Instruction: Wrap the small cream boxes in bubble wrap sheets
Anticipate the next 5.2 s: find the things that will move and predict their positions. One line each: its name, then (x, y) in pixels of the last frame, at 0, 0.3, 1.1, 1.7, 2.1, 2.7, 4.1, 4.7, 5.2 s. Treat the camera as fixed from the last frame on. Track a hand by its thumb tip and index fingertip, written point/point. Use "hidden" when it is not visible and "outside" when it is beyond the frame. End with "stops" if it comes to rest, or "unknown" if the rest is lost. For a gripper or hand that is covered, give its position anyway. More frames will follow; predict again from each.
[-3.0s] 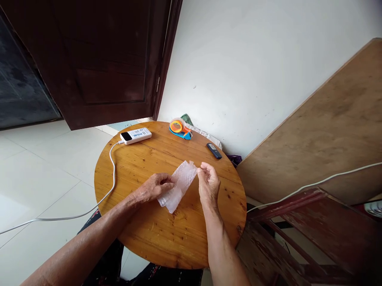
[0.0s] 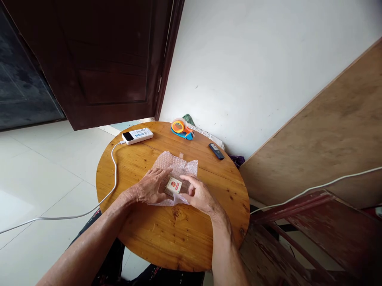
pink bubble wrap sheet: (174, 178) (174, 181) (175, 185) (173, 184) (176, 184) (178, 183) (177, 183) (177, 180) (177, 171)
small cream box with red logo: (174, 187) (175, 187) (220, 197) (220, 197) (220, 197) hidden (176, 181) (175, 181) hidden
left hand: (167, 196)/(173, 170) (174, 207)/(174, 170) (174, 208)/(175, 176) (157, 179)/(160, 172) (166, 183)/(170, 182) (168, 190)/(169, 187) (160, 179)/(166, 178) (161, 177)/(166, 176) (172, 181)/(170, 166)
right hand: (181, 195)/(178, 177) (178, 194)/(175, 180) (191, 190)/(187, 180) (184, 178)/(188, 169) (188, 175)/(190, 167) (201, 178)/(203, 168) (179, 189)/(178, 174) (176, 210)/(173, 205) (184, 178)/(184, 182)

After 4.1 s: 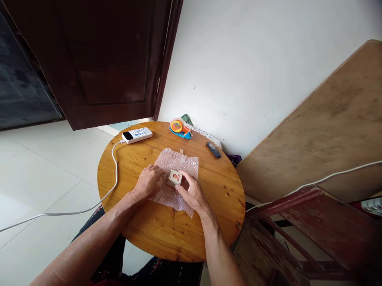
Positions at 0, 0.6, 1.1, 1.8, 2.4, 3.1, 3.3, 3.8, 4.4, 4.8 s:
pink bubble wrap sheet: (175, 180) (175, 178) (176, 168) (177, 177) (173, 175) (171, 172) (170, 171) (169, 171) (178, 170) (178, 172)
left hand: (159, 177)/(165, 176) (160, 175)/(165, 173) (171, 178)/(169, 164) (170, 181)/(169, 181) (169, 179)/(167, 180) (160, 177)/(159, 176) (157, 175)/(155, 172) (154, 179)/(150, 178) (166, 180)/(165, 182) (162, 185)/(171, 187)
right hand: (178, 186)/(176, 172) (175, 206)/(172, 201) (183, 175)/(182, 179) (178, 183)/(180, 187) (180, 180)/(177, 179) (170, 186)/(167, 180) (170, 186)/(166, 180) (168, 186)/(168, 184) (169, 185)/(170, 177) (169, 186)/(171, 179)

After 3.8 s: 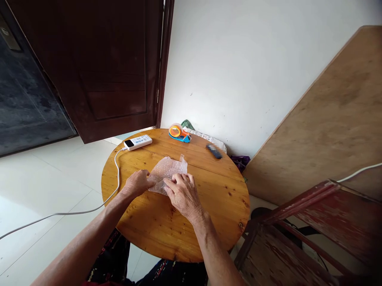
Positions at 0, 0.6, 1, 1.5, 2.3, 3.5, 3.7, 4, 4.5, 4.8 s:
pink bubble wrap sheet: (168, 173) (175, 171) (175, 173) (179, 180) (182, 181) (175, 172) (176, 172) (178, 176) (179, 175) (179, 173)
left hand: (153, 182)/(150, 181) (164, 182)/(164, 183) (160, 185)/(169, 187) (166, 188)/(174, 188) (172, 188)/(176, 188) (173, 183)/(171, 180) (175, 182)/(172, 181) (172, 185)/(174, 179) (171, 188)/(178, 181) (171, 190)/(178, 182)
right hand: (166, 187)/(166, 185) (167, 186)/(167, 178) (167, 187)/(169, 180) (183, 185)/(179, 174) (188, 190)/(193, 198) (175, 191)/(174, 172) (176, 193)/(173, 172) (187, 188)/(186, 173) (187, 179)/(187, 176) (177, 171)/(179, 173)

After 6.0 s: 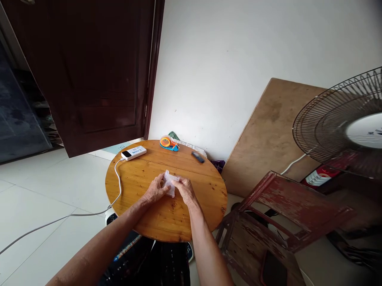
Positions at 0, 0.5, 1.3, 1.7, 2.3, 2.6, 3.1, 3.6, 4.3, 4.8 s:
left hand: (168, 187)/(168, 176) (170, 187)/(169, 183) (169, 187)/(169, 187) (167, 188)/(168, 181) (167, 189)/(170, 184) (167, 190)/(170, 185) (168, 193)/(172, 183) (168, 194)/(171, 188) (169, 190)/(170, 183) (170, 187)/(167, 177)
right hand: (171, 180)/(169, 180) (171, 190)/(167, 184) (172, 185)/(170, 188) (172, 180)/(170, 183) (174, 179)/(174, 179) (178, 185)/(177, 186) (172, 184)/(174, 194) (180, 178)/(180, 180) (172, 188)/(171, 186) (169, 189)/(170, 188)

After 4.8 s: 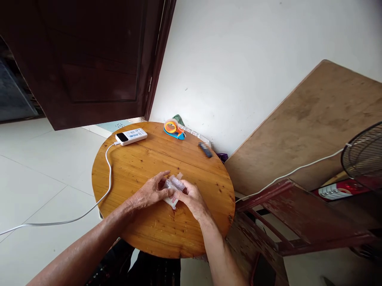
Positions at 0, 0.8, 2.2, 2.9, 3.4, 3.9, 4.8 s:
pink bubble wrap sheet: (174, 190) (173, 190) (170, 185) (171, 184) (172, 186) (172, 185) (179, 173)
left hand: (173, 189)/(170, 172) (169, 185)/(170, 174) (166, 190)/(170, 182) (170, 187)/(170, 182) (164, 186)/(168, 179) (165, 186)/(166, 180) (172, 181)/(164, 164)
right hand: (172, 191)/(172, 187) (174, 183)/(171, 184) (173, 195)/(171, 181) (176, 198)/(171, 187) (187, 196)/(184, 187) (182, 186)/(180, 175) (191, 145)/(191, 148)

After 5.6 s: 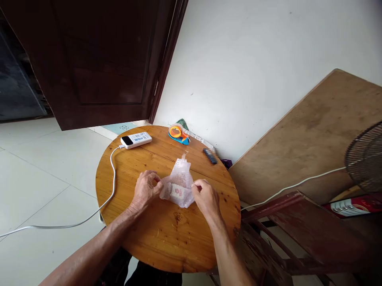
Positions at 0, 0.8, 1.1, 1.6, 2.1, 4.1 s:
pink bubble wrap sheet: (178, 184) (178, 186) (179, 199) (176, 197) (175, 192) hidden
small cream box with red logo: (177, 191) (177, 191) (176, 193) (218, 203) (219, 202) (170, 190)
left hand: (159, 182)/(160, 183) (164, 176)/(164, 178) (161, 188)/(163, 184) (161, 195)/(165, 185) (162, 194)/(165, 184) unknown
right hand: (194, 186)/(192, 190) (186, 207)/(181, 206) (182, 200)/(180, 189) (220, 206)/(223, 195) (182, 191)/(182, 181) (170, 197)/(171, 180)

